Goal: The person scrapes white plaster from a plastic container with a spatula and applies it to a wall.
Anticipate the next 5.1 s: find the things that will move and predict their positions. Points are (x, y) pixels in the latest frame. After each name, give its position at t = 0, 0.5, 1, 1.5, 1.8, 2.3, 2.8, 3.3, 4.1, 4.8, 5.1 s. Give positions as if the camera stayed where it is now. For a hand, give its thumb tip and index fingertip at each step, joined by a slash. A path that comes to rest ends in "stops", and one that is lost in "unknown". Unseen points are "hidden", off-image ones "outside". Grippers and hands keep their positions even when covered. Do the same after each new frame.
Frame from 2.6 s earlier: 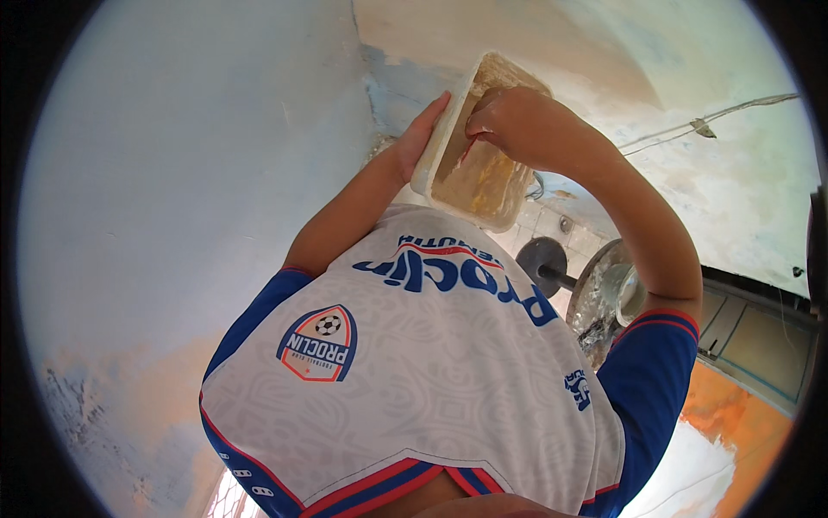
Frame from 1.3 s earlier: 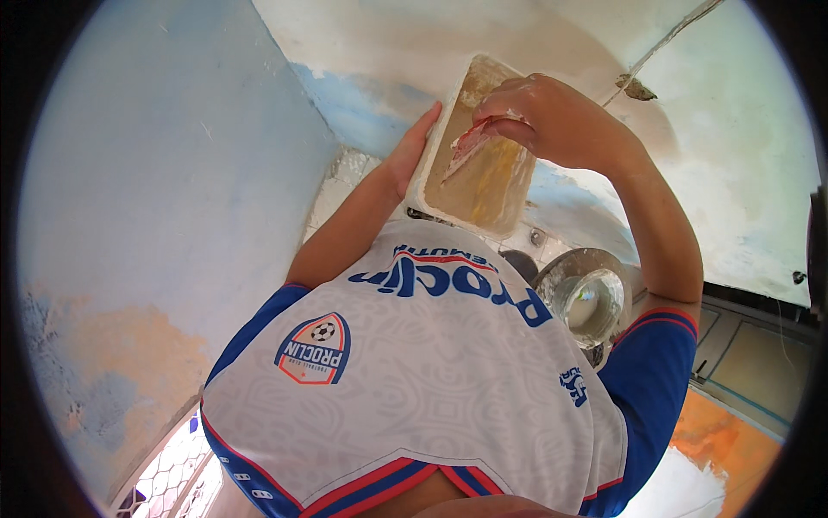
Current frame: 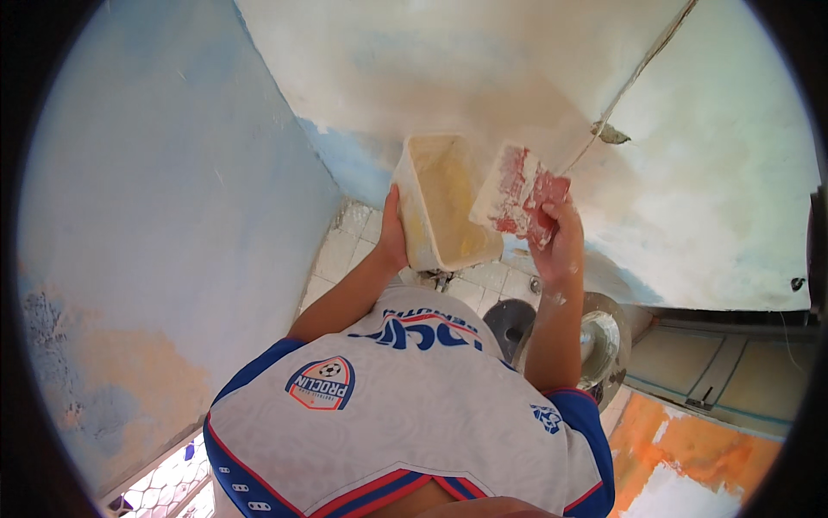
translucent rectangular plastic container: (442, 203) (401, 185) (369, 165) (356, 151) (349, 142) (341, 149) (333, 156) (336, 150) (332, 151) (329, 111) (318, 135)
red plaster-covered spatula: (519, 196) (458, 176) (432, 93) (400, 51) (403, 35) hidden outside outside outside (319, 46) (313, 79)
left hand: (395, 185)/(439, 184) (360, 179)/(401, 173) (323, 155)/(363, 150) unknown
right hand: (546, 201)/(542, 176) (497, 171)/(484, 157) (451, 95)/(443, 75) (412, 64)/(414, 52) (420, 42)/(419, 34) unknown

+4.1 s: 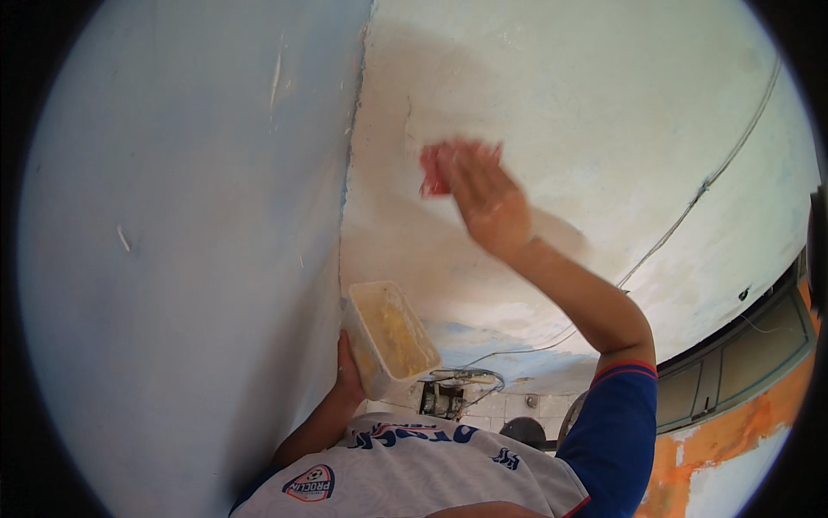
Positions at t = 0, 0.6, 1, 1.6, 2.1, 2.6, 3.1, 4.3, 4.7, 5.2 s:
translucent rectangular plastic container: (388, 338) (393, 304) (386, 330) (441, 326) (488, 317) (474, 320) (443, 325) (428, 355) (420, 363) (430, 373)
red plaster-covered spatula: (455, 162) (435, 264) (438, 303) (512, 344) (540, 340) (538, 357) (547, 345) (452, 414) (442, 392) (470, 395)
left hand: (342, 330)/(378, 322) (339, 291)/(380, 287) (329, 310)/(376, 295) (383, 326)/(415, 300) (443, 331)/(459, 307) (435, 340)/(440, 320) (394, 337)/(414, 311) (371, 347)/(410, 339) (369, 352)/(404, 346) (374, 355)/(414, 348)
right hand: (463, 178)/(452, 144) (456, 268)/(451, 255) (459, 310)/(455, 298) (521, 361)/(524, 342) (549, 360)/(547, 340) (549, 377)/(549, 355) (565, 354)/(565, 343) (477, 424)/(473, 420) (464, 403)/(458, 398) (490, 409)/(488, 400)

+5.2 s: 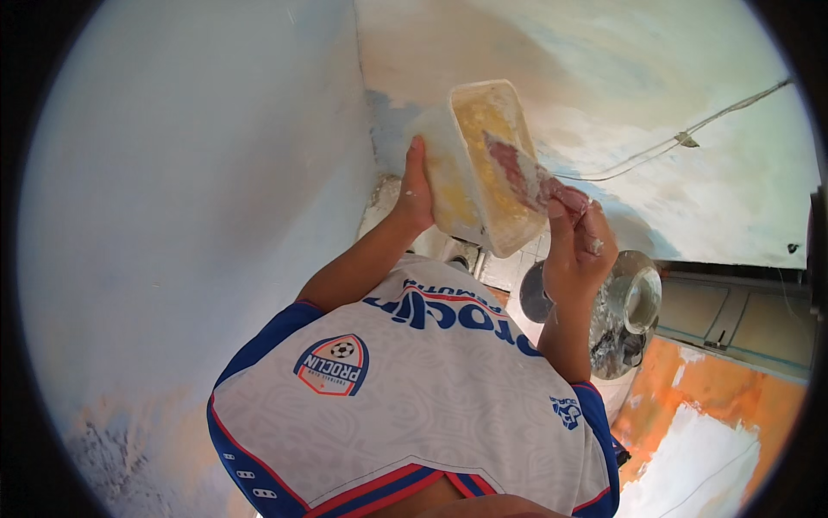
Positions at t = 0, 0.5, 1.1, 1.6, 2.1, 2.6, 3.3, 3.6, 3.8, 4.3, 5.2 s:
translucent rectangular plastic container: (479, 164) (488, 194) (462, 158) (479, 173) (453, 171) (458, 178) (453, 176) (460, 188) (459, 187) (438, 173) (435, 162)
red plaster-covered spatula: (530, 179) (542, 153) (508, 211) (501, 182) (484, 198) (473, 211) (479, 237) (460, 195) (465, 177) (445, 205) (441, 182)
left hand: (414, 135)/(461, 135) (434, 145)/(478, 147) (424, 142)/(467, 142) (422, 138)/(479, 138) (410, 142)/(470, 132) (412, 149)/(469, 141) (410, 147)/(469, 139) (404, 153)/(459, 142) (400, 151)/(455, 139) (373, 137)/(430, 122) (381, 134)/(440, 119)
right hand: (553, 202)/(552, 190) (562, 180)/(563, 163) (535, 245)/(541, 228) (519, 221)/(528, 207) (517, 231)/(517, 217) (497, 240)/(496, 231) (507, 269)/(507, 256) (482, 226)/(482, 220) (485, 211)/(486, 200) (472, 226)/(477, 222) (464, 193)/(465, 176)

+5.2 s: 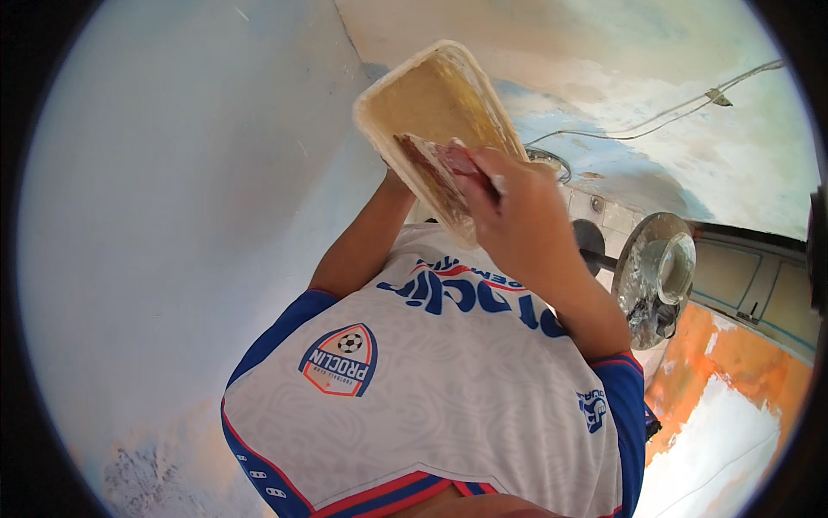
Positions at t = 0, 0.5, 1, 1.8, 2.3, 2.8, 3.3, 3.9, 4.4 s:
translucent rectangular plastic container: (441, 135) (498, 131) (585, 148) (614, 172) (614, 170) (586, 168) (548, 140) (508, 129) (489, 126)
red plaster-covered spatula: (440, 163) (544, 120) (597, 115) (628, 151) (624, 154) (605, 135) (544, 114) (508, 107) (486, 120)
left hand: (378, 112)/(441, 87) (436, 119)/(493, 95) (529, 131)/(562, 109) (567, 158)/(591, 134) (571, 159)/(591, 132) (533, 150)/(561, 128) (483, 119)/(518, 101) (433, 102)/(484, 88) (421, 102)/(473, 89)
right hand: (468, 174)/(467, 154) (564, 136)/(561, 125) (602, 128)/(601, 125) (634, 164)/(627, 150) (632, 165)/(624, 149) (608, 150)/(604, 134) (557, 125)/(549, 107) (516, 119)/(513, 109) (498, 130)/(499, 119)

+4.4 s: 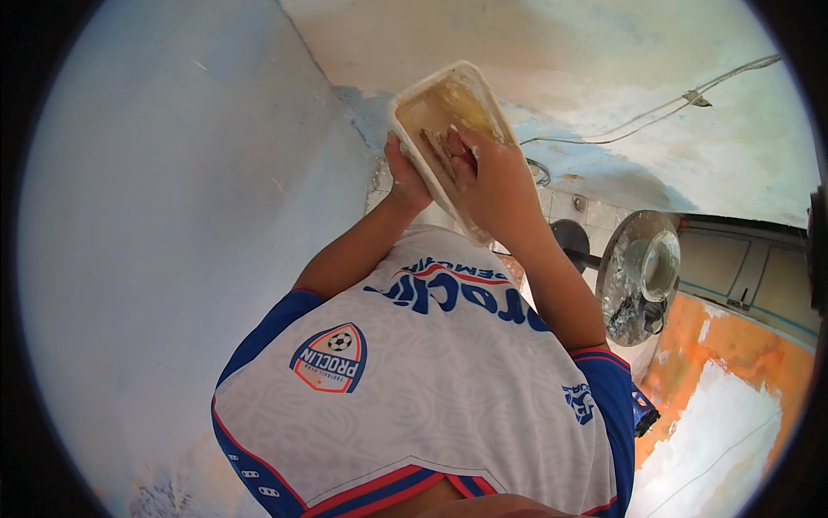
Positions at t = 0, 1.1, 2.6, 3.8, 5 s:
translucent rectangular plastic container: (457, 149) (434, 153) (501, 194) (623, 310) (667, 292)
red plaster-covered spatula: (449, 150) (435, 135) (516, 185) (657, 350) (707, 327)
left hand: (386, 130)/(440, 111) (365, 137)/(419, 111) (446, 164)/(495, 154) (613, 286)/(629, 290) (658, 282)/(664, 275)
right hand: (461, 160)/(463, 147) (445, 157)/(451, 139) (522, 204)/(525, 194) (661, 359)/(664, 350) (707, 335)/(710, 332)

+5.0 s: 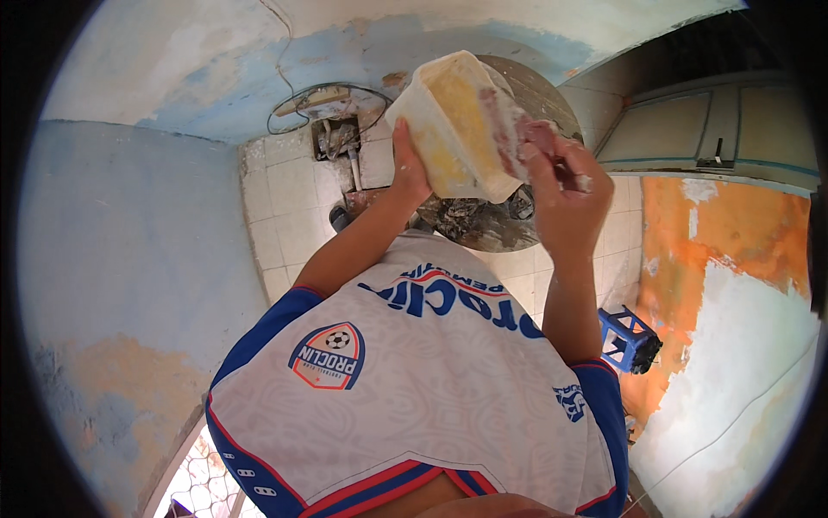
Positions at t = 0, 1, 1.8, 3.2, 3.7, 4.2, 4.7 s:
translucent rectangular plastic container: (455, 129) (474, 132) (488, 148) (469, 138) (463, 128) (459, 127) (464, 137)
red plaster-covered spatula: (514, 135) (559, 135) (557, 87) (485, 115) (497, 152) (502, 124) (483, 116)
left hand: (398, 117)/(439, 108) (414, 106)/(465, 103) (439, 104)/(476, 114) (429, 97)/(486, 97) (414, 102)/(467, 93) (413, 97)/(478, 92) (421, 95)/(489, 90)
right hand: (527, 153)/(536, 144) (578, 127)/(577, 120) (581, 101)/(584, 91) (514, 138)/(525, 136) (525, 171)/(529, 159) (530, 148)/(538, 138) (505, 136)/(514, 133)

